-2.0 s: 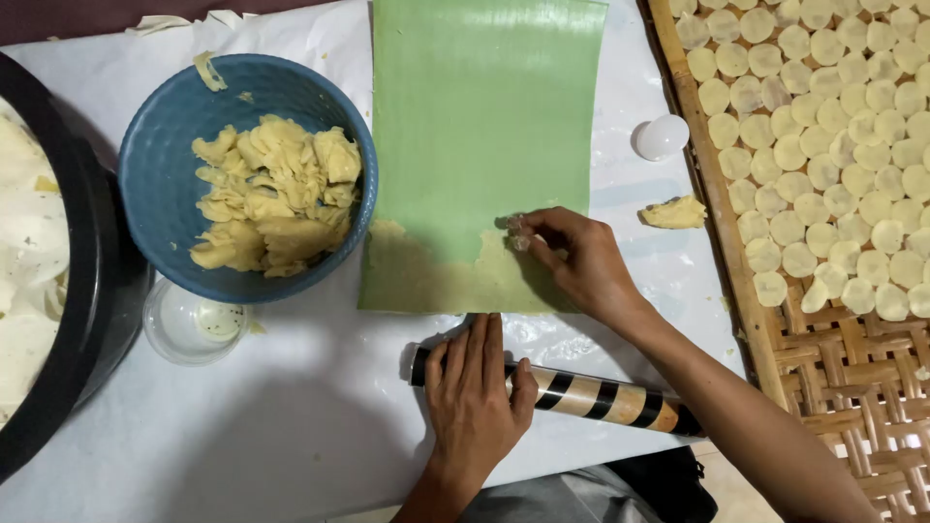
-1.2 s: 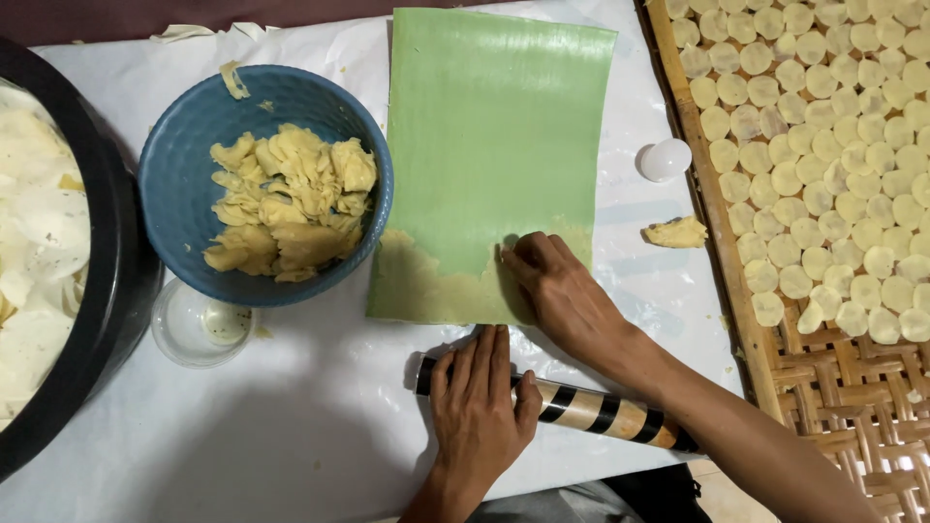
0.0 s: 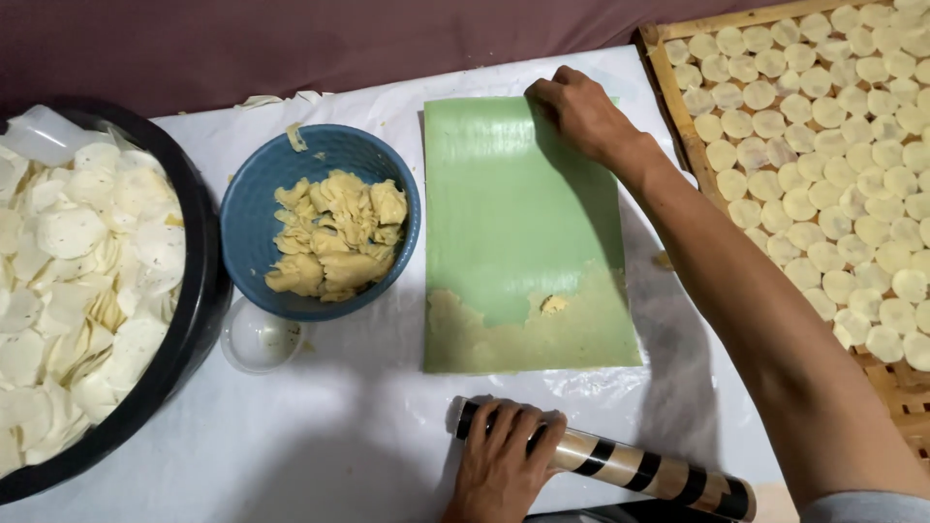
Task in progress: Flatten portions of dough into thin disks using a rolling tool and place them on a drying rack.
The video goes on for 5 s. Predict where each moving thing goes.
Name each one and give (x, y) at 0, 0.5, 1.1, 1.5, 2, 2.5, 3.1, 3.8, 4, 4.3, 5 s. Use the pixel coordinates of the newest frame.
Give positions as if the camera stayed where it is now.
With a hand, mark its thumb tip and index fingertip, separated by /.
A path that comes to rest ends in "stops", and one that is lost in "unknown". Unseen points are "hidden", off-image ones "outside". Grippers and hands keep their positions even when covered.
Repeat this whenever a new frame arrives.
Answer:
black-striped rolling pin: (602, 459) (591, 421) (535, 339) (529, 328) (540, 347) (541, 291) (533, 285) (535, 295) stops
green rolling mat: (526, 232) (515, 255) stops
lump of yellow dough: (664, 260) (664, 260) (664, 260) (664, 260) (664, 260) (664, 260) (664, 260) (662, 239) (660, 238) (667, 227) (674, 247)
left hand: (551, 446)/(559, 418) (550, 447)/(532, 386) (525, 364)/(506, 305) (516, 314)/(488, 260) (514, 366)/(507, 336) (540, 268)/(509, 216) (521, 309)/(520, 265) (540, 272)/(528, 226) stops
right hand: (546, 103)/(529, 93) (551, 196)/(541, 153) (586, 310)/(580, 259) (585, 283)/(593, 229) (584, 340)/(589, 306) (560, 255)/(562, 207) (569, 243)/(573, 218) (654, 239)/(673, 216) (662, 234)/(674, 241) (687, 237)/(681, 213) (731, 263)/(691, 226)

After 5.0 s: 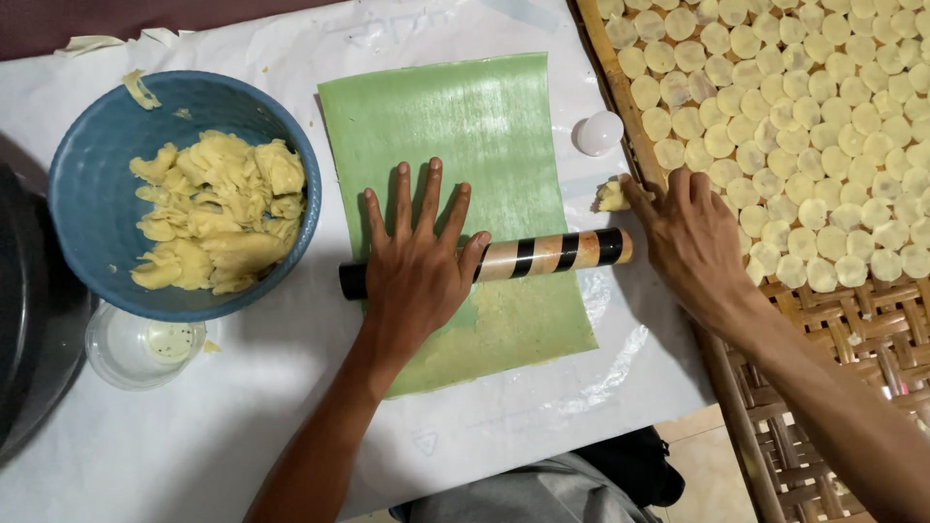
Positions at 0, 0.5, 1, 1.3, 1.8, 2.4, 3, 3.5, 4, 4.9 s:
black-striped rolling pin: (487, 263) (486, 262) (487, 275) (486, 281) (486, 318) (489, 302) (493, 313) (492, 276) (498, 307) (480, 238)
lump of yellow dough: (616, 195) (623, 161) stops
small piece of dough: hidden (527, 308) (496, 304) (502, 306) (489, 271) (489, 271) (489, 271) (489, 271) (489, 271) hidden
left hand: (489, 234)/(467, 185) (485, 234)/(463, 185) (491, 270)/(461, 224) (470, 301)/(460, 262) (466, 331)/(465, 298) (489, 292)/(450, 227) (455, 321)/(469, 294) (485, 259)/(450, 202) (485, 337)/(465, 276) (460, 170)/(411, 116)
right hand: (671, 207)/(631, 171) (532, 315)/(543, 307) (526, 347)/(496, 305) (536, 346)/(500, 308) (544, 324)/(535, 292) (515, 277)/(520, 214) (525, 314)/(526, 261) (503, 229)/(493, 179) (514, 301)/(519, 238) (475, 174)/(474, 121)

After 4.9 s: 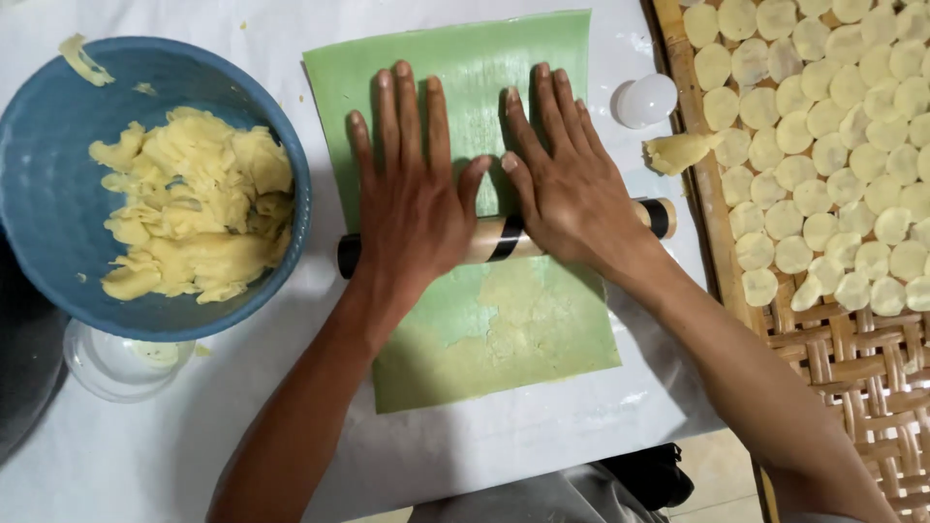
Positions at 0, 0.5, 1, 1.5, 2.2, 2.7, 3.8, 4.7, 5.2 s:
black-striped rolling pin: (507, 237) (526, 240) (511, 219) (479, 222) (488, 179) (428, 144) (488, 235) (494, 246) (479, 207)
left hand: (490, 155)/(432, 80) (508, 261)/(474, 192) (500, 257)/(471, 194) (485, 225)/(435, 156) (490, 208)/(455, 151) (443, 181)/(392, 149) (491, 273)/(456, 221) (488, 220)/(450, 151) (458, 137)/(406, 75)
right hand: (507, 159)/(511, 88) (641, 96)/(591, 57) (654, 245)/(647, 200) (520, 204)/(526, 133) outside (536, 138)/(542, 118) (572, 319)/(560, 306) (537, 210)/(545, 131) (519, 121)/(529, 50)

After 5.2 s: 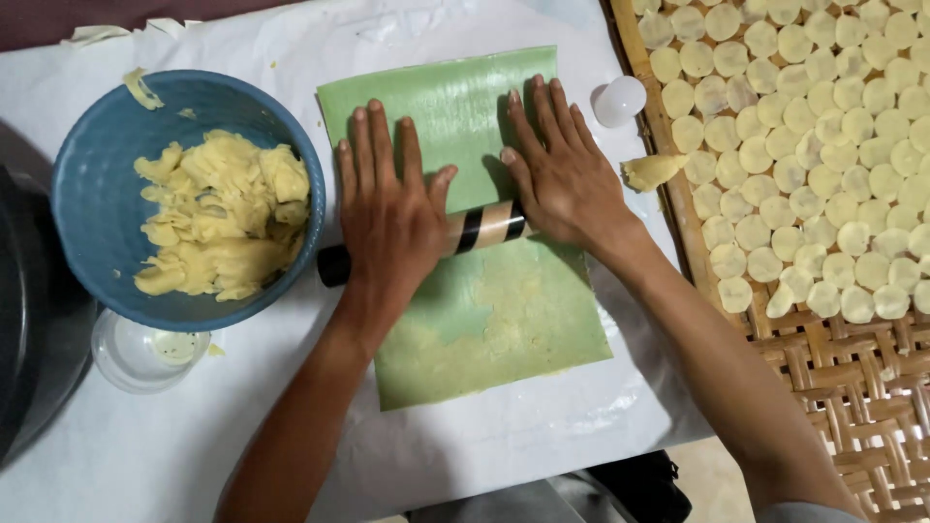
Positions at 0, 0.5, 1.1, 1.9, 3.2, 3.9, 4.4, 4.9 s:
black-striped rolling pin: (472, 230) (466, 211) (470, 202) (478, 202) (480, 233) (482, 315) (473, 345) (484, 344)
lump of yellow dough: (652, 171) (677, 144) (656, 172) (656, 212) (648, 217) stops
small piece of dough: hidden hidden hidden hidden (504, 331) (501, 330) (490, 320) (479, 309)
left hand: (452, 168)/(407, 118) (450, 173)/(419, 152) (462, 167)/(423, 147) (468, 168)/(430, 150) (482, 248)/(447, 216) (464, 353)/(438, 311) (454, 374)/(439, 337) (478, 375)/(454, 315)
right hand: (505, 154)/(513, 96) (666, 116)/(682, 89) (674, 190)/(683, 188) (669, 277)/(664, 214) (518, 351)/(517, 349) (539, 370)/(508, 339) (562, 383)/(528, 369) (522, 338)/(513, 282)

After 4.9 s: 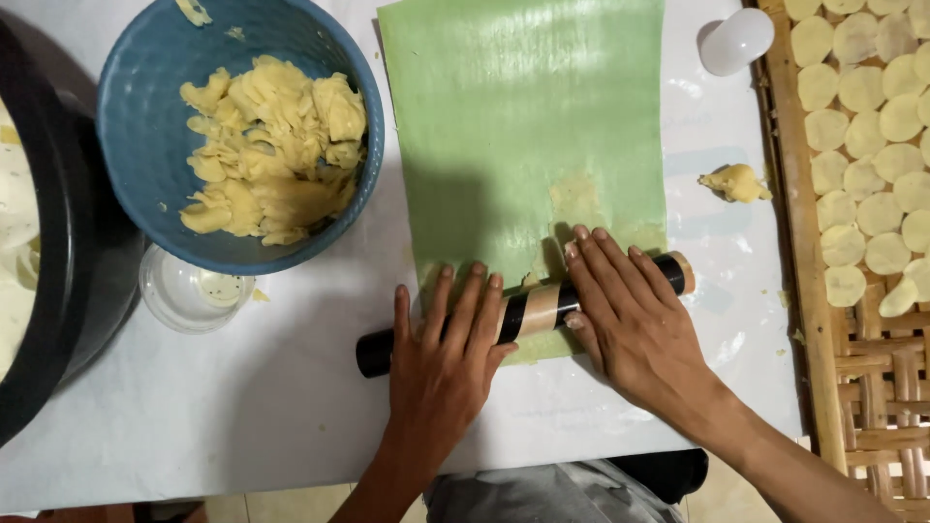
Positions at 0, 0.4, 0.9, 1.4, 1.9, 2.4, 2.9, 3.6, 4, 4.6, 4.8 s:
black-striped rolling pin: (526, 312) (521, 310) (514, 269) (526, 353) (519, 307) (528, 288) (536, 316) (525, 232) (520, 244) (518, 244) (508, 215)
left hand: (515, 343)/(497, 278) (514, 324)/(478, 259) (523, 295)/(484, 243) (516, 364)/(510, 335) (528, 283)/(479, 214) (530, 242)/(482, 173) (467, 353)/(499, 313) (508, 191)/(460, 118) (500, 265)/(497, 219) (500, 210)/(458, 149) (489, 175)/(462, 128)
right hand: (570, 311)/(568, 249) (556, 311)/(569, 237) (545, 199)/(563, 135) (596, 366)/(601, 317) (562, 280)/(563, 207) (569, 238)/(578, 161) (579, 333)/(592, 273) (540, 128)/(556, 51) (547, 192)/(551, 142) (554, 210)/(566, 133) (540, 131)/(570, 51)

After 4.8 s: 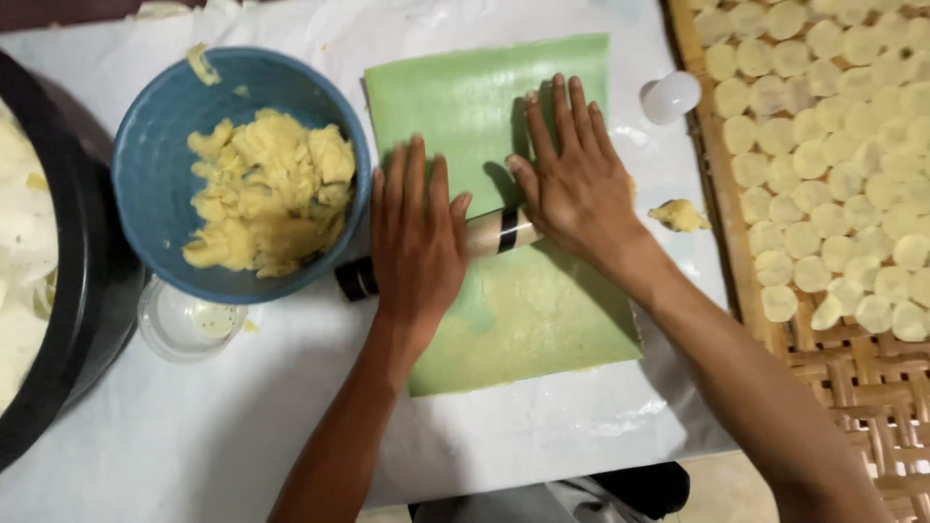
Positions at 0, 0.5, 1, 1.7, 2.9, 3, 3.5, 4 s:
black-striped rolling pin: (485, 234) (485, 223) (483, 225) (483, 223) (485, 220) (485, 218) (491, 229) (521, 276)
lump of yellow dough: (680, 215) (688, 203) (664, 202) (690, 213) (706, 152) stops
small piece of dough: hidden hidden hidden hidden (522, 291) (526, 281) (530, 279) (541, 300)
left hand: (467, 197)/(441, 157) (470, 189)/(437, 156) (472, 190)/(435, 159) (476, 193)/(437, 157) (476, 186)/(437, 155) (476, 185)/(439, 154) (494, 205)/(465, 169) (526, 307)/(499, 257)
right hand: (510, 159)/(531, 94) (694, 223)/(699, 202) (677, 220)/(682, 204) (673, 294)/(695, 193) (536, 308)/(525, 273) (537, 293)/(537, 269) (540, 325)/(531, 302) (621, 300)/(611, 270)

